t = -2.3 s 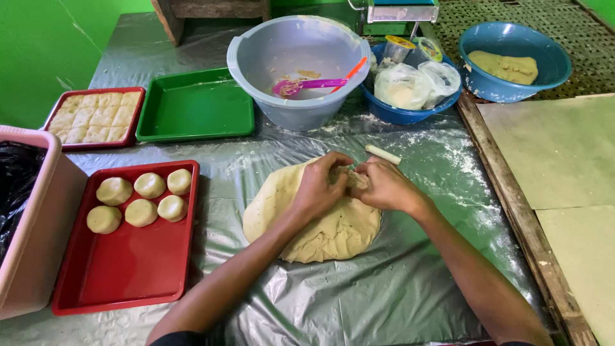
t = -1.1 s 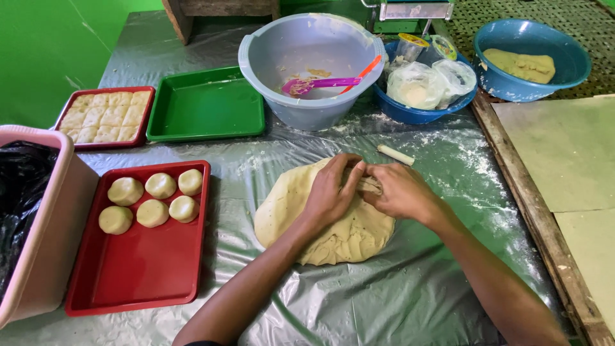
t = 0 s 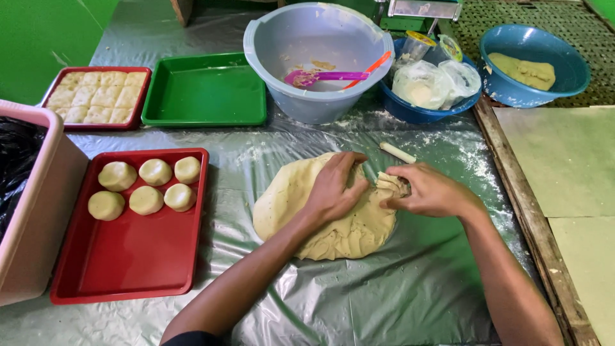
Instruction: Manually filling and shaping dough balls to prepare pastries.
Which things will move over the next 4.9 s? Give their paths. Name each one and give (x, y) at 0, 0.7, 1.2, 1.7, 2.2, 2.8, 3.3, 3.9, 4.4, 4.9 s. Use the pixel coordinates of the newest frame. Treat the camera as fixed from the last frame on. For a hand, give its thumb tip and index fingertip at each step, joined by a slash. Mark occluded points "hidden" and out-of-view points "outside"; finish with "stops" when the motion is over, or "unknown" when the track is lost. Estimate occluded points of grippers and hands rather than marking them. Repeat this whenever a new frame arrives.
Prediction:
small piece of pale dough: (389, 184) (396, 178) (428, 145) (334, 175) (311, 153) hidden hidden (324, 163) (309, 154) (319, 160)
left hand: (369, 179)/(365, 162) (385, 208)/(374, 194) (380, 206)/(376, 180) (330, 142)/(361, 139) (330, 131)/(319, 170) (322, 140)/(379, 159) (326, 140)/(366, 146) (348, 164)/(349, 152) (341, 143)/(324, 168) (347, 155)/(330, 177)
right hand: (387, 201)/(390, 184) (389, 194)/(383, 179) (416, 161)/(416, 149) (342, 172)/(339, 155) (348, 162)/(346, 154) (336, 173)/(343, 143) (381, 155)/(373, 195) (321, 179)/(328, 138) (354, 167)/(358, 153) (334, 180)/(343, 172)

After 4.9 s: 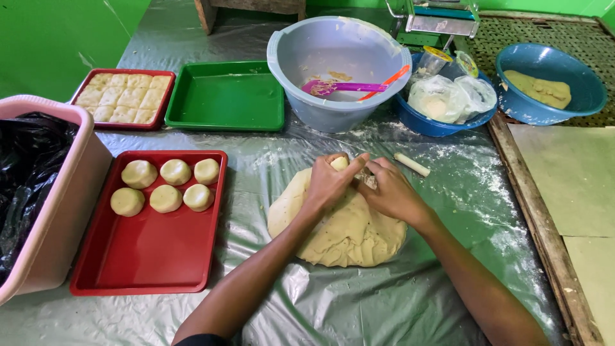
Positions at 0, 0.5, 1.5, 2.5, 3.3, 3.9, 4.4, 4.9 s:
small piece of pale dough: (339, 164) (340, 164) (343, 164) (344, 164) (341, 167) (332, 166) (373, 170) (418, 174)
left hand: (368, 161)/(350, 181) (369, 162)/(351, 181) (375, 163)/(354, 182) (372, 162)/(353, 180) (371, 170)/(375, 151) (347, 148)/(342, 185) (341, 141)/(390, 163) (346, 144)/(379, 157)
right hand: (351, 184)/(360, 178) (355, 183)/(363, 177) (373, 173)/(372, 162) (377, 170)/(367, 158) (360, 166)/(361, 172) (382, 163)/(390, 135) (349, 179)/(355, 149) (398, 148)/(395, 181)

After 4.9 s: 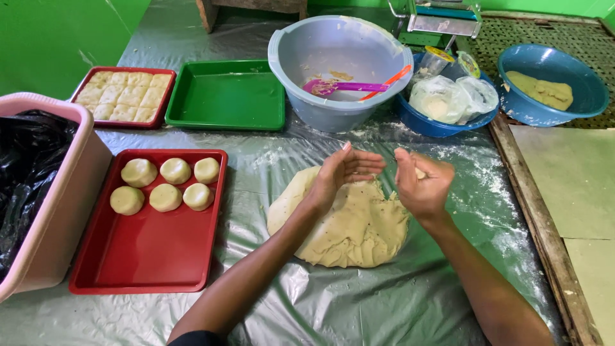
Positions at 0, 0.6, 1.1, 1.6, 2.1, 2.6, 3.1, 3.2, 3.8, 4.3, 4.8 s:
small piece of pale dough: (419, 174) (350, 179) (343, 161) (337, 158) (340, 164) (343, 170) (346, 176) (344, 171) (330, 161) (383, 182) (385, 193)
left hand: (346, 143)/(380, 156) (336, 141)/(377, 146) (365, 154)/(367, 148) (362, 144)/(348, 176) (341, 140)/(394, 170) (341, 143)/(386, 155) (359, 157)/(369, 145) (367, 158)/(368, 151) (351, 145)/(342, 180) (343, 144)/(385, 183) (360, 153)/(383, 153)
right hand: (398, 148)/(396, 181) (350, 184)/(346, 153) (358, 179)/(366, 133) (356, 188)/(367, 144) (352, 180)/(357, 155) (399, 158)/(384, 193) (351, 182)/(343, 148) (351, 179)/(350, 150) (367, 174)/(372, 144) (366, 174)/(366, 161) (403, 154)/(385, 194)

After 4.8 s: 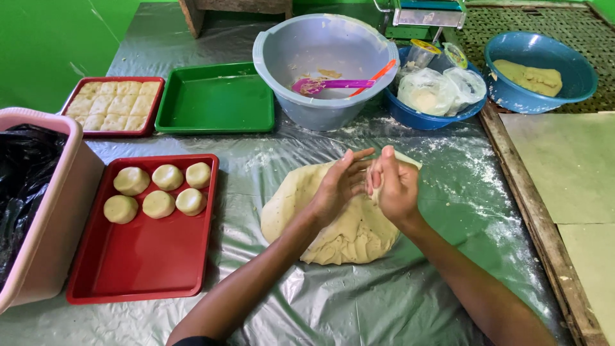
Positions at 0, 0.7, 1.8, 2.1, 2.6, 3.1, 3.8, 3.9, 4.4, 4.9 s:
small piece of pale dough: (376, 188) (341, 182) (366, 176) (371, 179) (363, 185) (361, 181) (352, 176) (351, 175) (348, 175) (348, 180)
left hand: (349, 150)/(373, 149) (351, 150)/(352, 181) (375, 179)/(372, 169) (375, 179)/(373, 173) (371, 192)/(369, 183) (364, 188)/(359, 179) (360, 174)/(359, 169) (358, 172)/(357, 170) (362, 185)/(352, 179) (364, 190)/(355, 182)
right hand: (391, 149)/(376, 190) (373, 161)/(355, 139) (340, 188)/(355, 141) (348, 178)/(356, 165) (339, 198)/(340, 160) (340, 191)/(352, 145) (334, 184)/(344, 166) (335, 184)/(344, 149) (327, 174)/(334, 174) (330, 181)/(331, 176)

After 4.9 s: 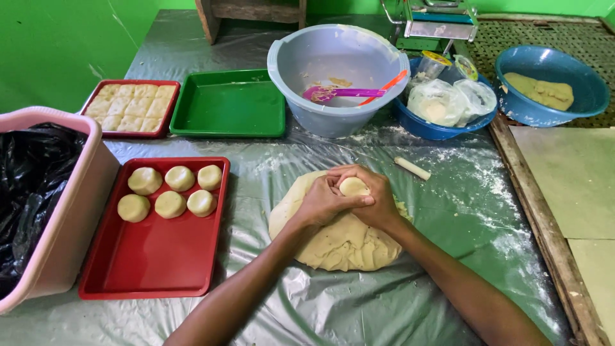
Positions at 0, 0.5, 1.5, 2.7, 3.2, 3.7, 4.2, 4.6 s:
left hand: (369, 199)/(360, 190) (363, 194)/(357, 190) (362, 186)/(359, 181) (360, 185)/(357, 185) (356, 181)/(355, 186) (356, 192)/(353, 188) stops
right hand: (335, 189)/(336, 185) (332, 197)/(327, 178) (328, 195)/(334, 171) (335, 196)/(341, 154) (337, 195)/(342, 177) (335, 192)/(340, 180) (336, 189)/(338, 178) (333, 189)/(333, 161)

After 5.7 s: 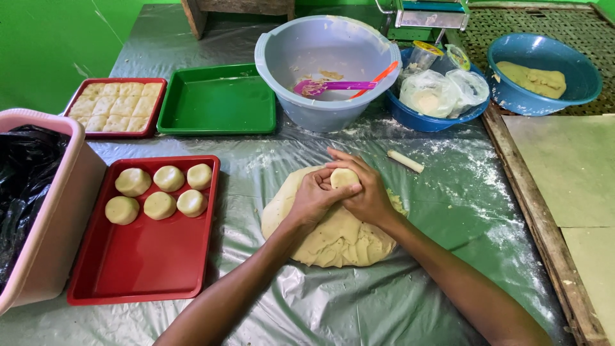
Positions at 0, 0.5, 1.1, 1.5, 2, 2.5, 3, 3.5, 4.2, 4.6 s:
left hand: (355, 189)/(348, 179) (350, 182)/(348, 178) (353, 186)/(346, 175) (357, 188)/(352, 181) (355, 186)/(350, 177) (356, 187)/(350, 173) (353, 182)/(339, 159) (356, 186)/(338, 155) (346, 176)/(329, 153) (346, 178)/(331, 153)
right hand: (329, 187)/(327, 166) (330, 188)/(323, 165) (332, 184)/(328, 162) (326, 190)/(327, 163) (334, 189)/(336, 175) (335, 185)/(337, 174) (332, 186)/(327, 166) (334, 182)/(329, 167) (332, 194)/(330, 161) (330, 198)/(325, 165)

